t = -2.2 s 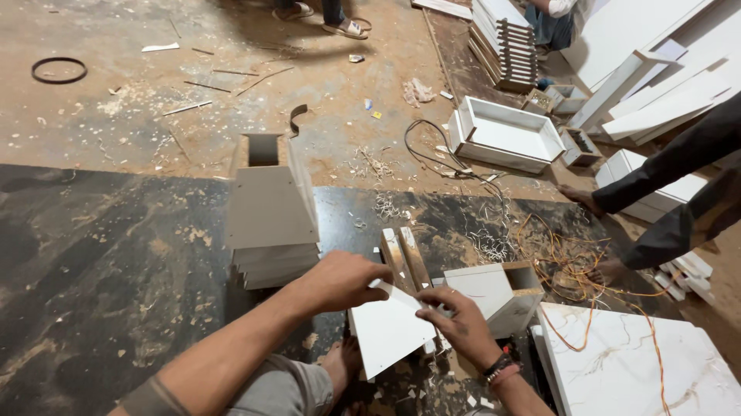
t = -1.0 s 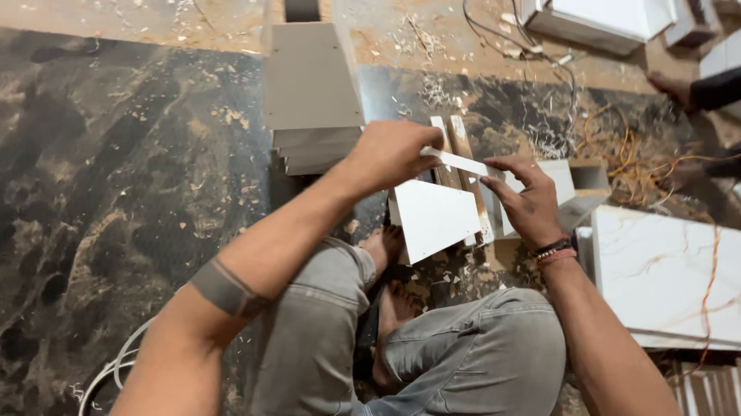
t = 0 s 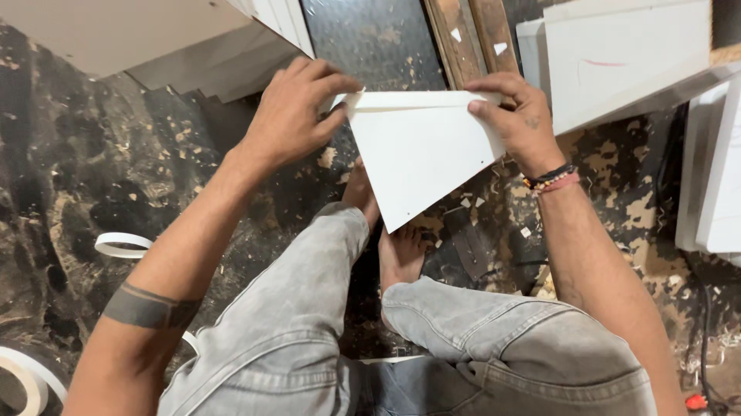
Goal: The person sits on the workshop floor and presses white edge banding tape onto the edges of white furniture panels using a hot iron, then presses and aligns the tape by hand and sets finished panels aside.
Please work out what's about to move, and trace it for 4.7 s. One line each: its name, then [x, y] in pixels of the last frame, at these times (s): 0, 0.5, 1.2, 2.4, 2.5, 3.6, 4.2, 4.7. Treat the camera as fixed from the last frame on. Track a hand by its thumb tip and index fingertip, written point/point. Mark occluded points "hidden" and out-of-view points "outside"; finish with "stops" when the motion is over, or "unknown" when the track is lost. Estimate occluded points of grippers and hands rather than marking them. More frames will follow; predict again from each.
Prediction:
white edge banding tape: [405, 101] [267, 153] [298, 122] [298, 124] [254, 163] [208, 177] [204, 190] [192, 189]
metal iron with black handle: hidden hidden [603, 281] [600, 283] [590, 262] [527, 82] [459, 74] [507, 78]
white trapezoid panel box: [417, 153] [417, 153] [439, 171] [443, 161] [432, 158] [427, 163] [402, 154] [407, 148]
left hand: [347, 107]/[357, 85] [446, 107]/[451, 91] [432, 110]/[435, 101] [435, 103]/[439, 96] [446, 99]/[447, 91] [457, 98]/[456, 86] [393, 102]/[388, 84] [378, 99]/[372, 85]
right hand: [466, 104]/[466, 86] [470, 106]/[470, 88] [631, 300]/[669, 283] [628, 295]/[648, 289] [609, 261]/[619, 258] [552, 26]/[555, 36] [464, 14]/[480, 25] [522, 27]/[532, 23]

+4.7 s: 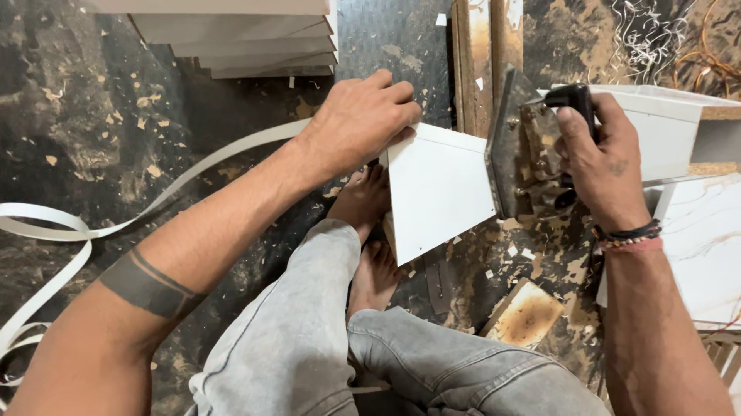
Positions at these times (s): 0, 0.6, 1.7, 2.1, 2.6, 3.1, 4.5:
white edge banding tape: [179, 183] [162, 196] [104, 207] [123, 231] [38, 257] [67, 319] [67, 319]
metal iron with black handle: [530, 148] [458, 131] [415, 117] [414, 115] [419, 118] [489, 134] [507, 301]
white trapezoid panel box: [435, 191] [419, 206] [426, 214] [426, 214] [426, 214] [426, 184] [441, 183]
left hand: [409, 133]/[406, 118] [394, 130]/[391, 113] [389, 102]/[380, 105] [354, 117]/[348, 107] [361, 109]/[362, 92] [393, 116]/[389, 107] [396, 136]/[398, 111]
right hand: [559, 110]/[562, 108] [479, 83]/[486, 88] [446, 55]/[465, 65] [445, 55]/[464, 63] [447, 58]/[467, 67] [526, 86]/[532, 91] [507, 152]/[516, 131]

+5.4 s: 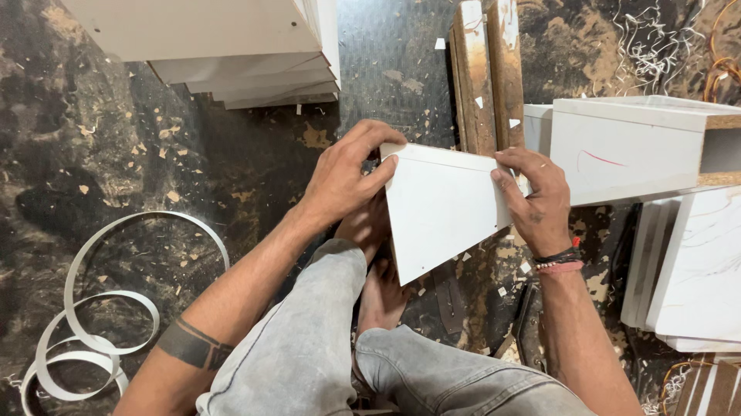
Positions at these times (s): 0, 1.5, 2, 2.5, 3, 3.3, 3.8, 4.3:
white trapezoid panel box: [440, 208] [441, 213] [440, 213] [438, 218] [438, 225] [438, 203] [443, 210] [434, 219]
left hand: [394, 161]/[400, 144] [418, 195]/[384, 124] [418, 195]/[385, 125] [421, 198]/[386, 122] [415, 213]/[404, 147] [408, 164]/[394, 125] [393, 144]/[396, 136] [388, 149]/[390, 141]
right hand: [495, 171]/[501, 156] [426, 109]/[423, 91] [407, 92]/[386, 70] [410, 176]/[426, 108] [356, 153]/[361, 92] [429, 85]/[423, 67] [464, 108]/[461, 133] [412, 115]/[402, 110]

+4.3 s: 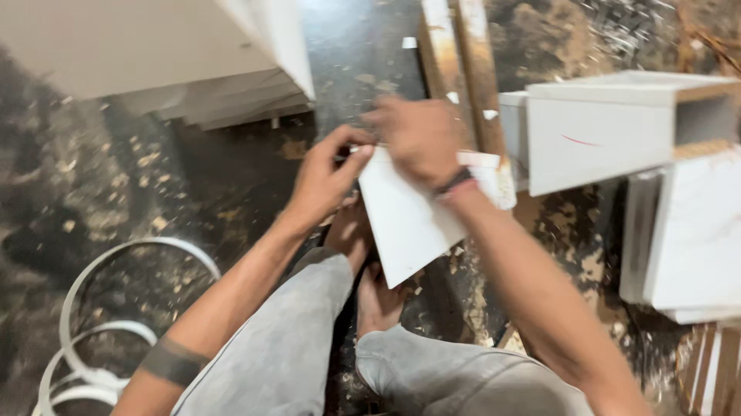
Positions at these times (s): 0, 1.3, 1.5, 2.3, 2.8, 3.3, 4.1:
white trapezoid panel box: [419, 217] [426, 198] [429, 193] [433, 193] [425, 196] [438, 184] [437, 209]
left hand: [365, 152]/[366, 145] [335, 141]/[342, 138] [348, 144]/[351, 149] [356, 143]/[360, 138] [357, 145]/[360, 139] [372, 179]/[358, 134] [359, 137]/[365, 132]
right hand: [384, 116]/[375, 112] [498, 152]/[490, 152] [502, 152]/[498, 155] [506, 150]/[513, 156] [467, 126]/[462, 134] [472, 121]/[466, 129] [343, 96]/[356, 95]

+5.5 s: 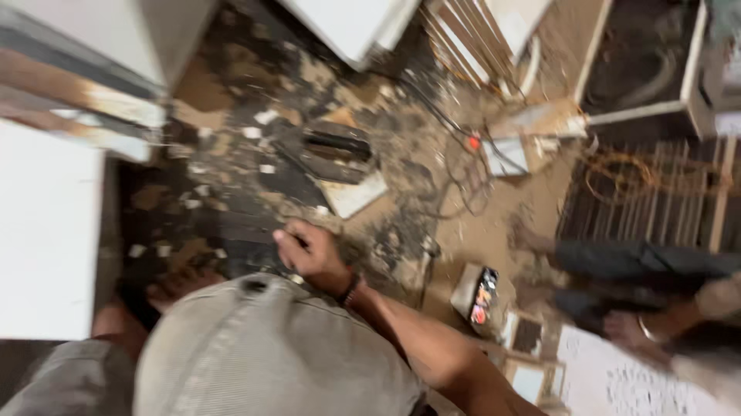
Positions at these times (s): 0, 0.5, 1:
smartphone with lit screen: [483, 297] [488, 298] [485, 276]
right hand: [277, 233]/[284, 244] [474, 301]/[492, 304] [460, 282]/[466, 282]

